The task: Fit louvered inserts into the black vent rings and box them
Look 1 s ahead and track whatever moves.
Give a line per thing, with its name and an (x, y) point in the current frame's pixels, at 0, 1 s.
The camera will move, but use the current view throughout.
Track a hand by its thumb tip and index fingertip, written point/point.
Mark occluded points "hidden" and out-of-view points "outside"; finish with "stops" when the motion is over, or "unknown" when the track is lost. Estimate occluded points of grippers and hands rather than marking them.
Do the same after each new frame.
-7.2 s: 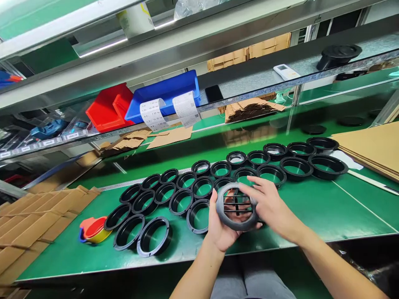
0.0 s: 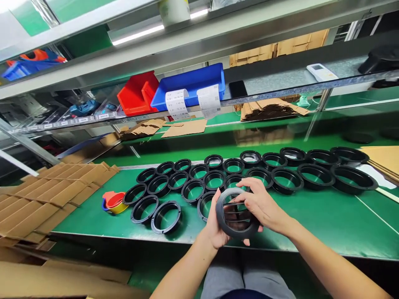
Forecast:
black louvered vent insert: (238, 213) (242, 231)
left hand: (220, 189)/(247, 202) (226, 205)/(250, 219)
right hand: (247, 202)/(234, 204) (239, 273)/(235, 222)

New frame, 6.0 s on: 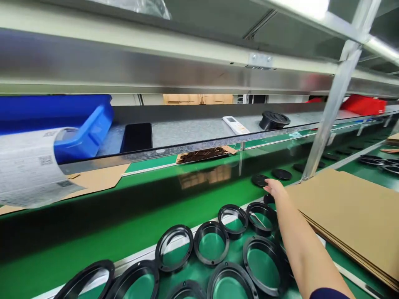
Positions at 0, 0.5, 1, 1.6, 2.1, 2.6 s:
black louvered vent insert: (260, 180) (255, 178) outside hidden hidden hidden
right hand: (263, 176)/(264, 178) (256, 175)/(255, 173) unknown

